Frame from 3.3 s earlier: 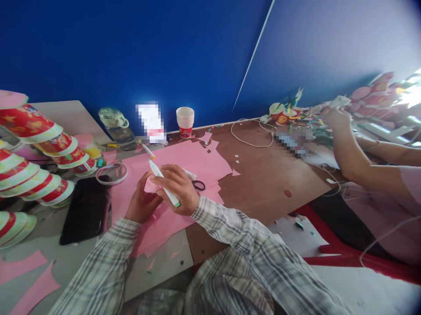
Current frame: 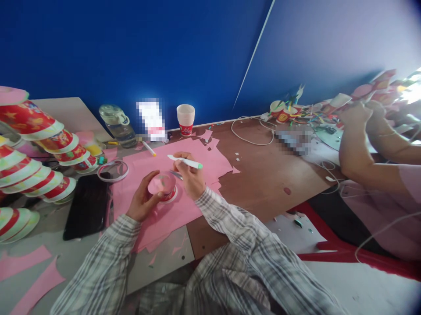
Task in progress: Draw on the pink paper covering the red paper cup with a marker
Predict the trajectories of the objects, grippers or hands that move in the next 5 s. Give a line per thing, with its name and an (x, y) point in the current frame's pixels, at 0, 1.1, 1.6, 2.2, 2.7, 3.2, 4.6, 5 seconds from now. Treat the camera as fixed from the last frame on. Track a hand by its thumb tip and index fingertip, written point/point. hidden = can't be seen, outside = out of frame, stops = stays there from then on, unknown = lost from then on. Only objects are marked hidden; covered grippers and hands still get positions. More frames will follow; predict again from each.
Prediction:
white marker with green end: (185, 162) (171, 186) stops
red paper cup with pink paper cover: (164, 186) (152, 178) stops
left hand: (161, 191)/(157, 171) (157, 184)/(144, 167) stops
right hand: (177, 161)/(174, 156) (162, 186)/(157, 178) (163, 185)/(157, 179) (162, 184)/(156, 176) (162, 186)/(154, 178) (163, 186)/(158, 179) stops

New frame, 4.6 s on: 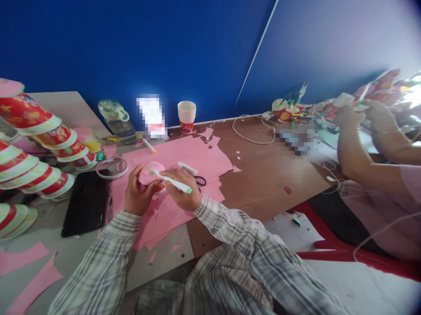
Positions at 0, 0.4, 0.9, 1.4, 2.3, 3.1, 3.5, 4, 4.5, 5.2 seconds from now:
white marker with green end: (175, 183) (173, 184) (175, 183) (176, 183) (175, 185) (176, 183) (176, 181) (179, 179) (184, 176) (183, 177)
right hand: (166, 181)/(160, 174) (164, 182)/(159, 175) (167, 183)/(161, 177) (168, 183)/(162, 177) (167, 185)/(161, 179) (168, 183)/(162, 178) (169, 182)/(162, 177) (172, 179)/(165, 175) (176, 175)/(170, 172) (176, 176)/(170, 173)

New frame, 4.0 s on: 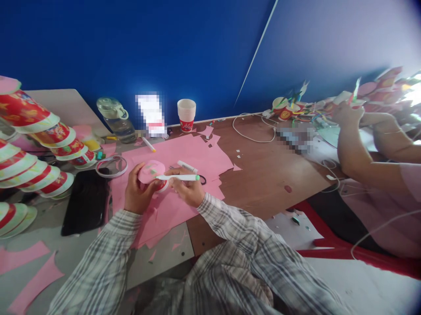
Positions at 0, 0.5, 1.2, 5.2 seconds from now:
white marker with green end: (179, 178) (184, 175) (183, 175) (171, 188)
left hand: (157, 181)/(143, 163) (157, 181)/(144, 164) (158, 181)/(144, 163) (158, 184)/(165, 183)
right hand: (171, 178)/(165, 174) (176, 174)/(170, 171) (176, 175)/(170, 172) (161, 192)/(152, 175)

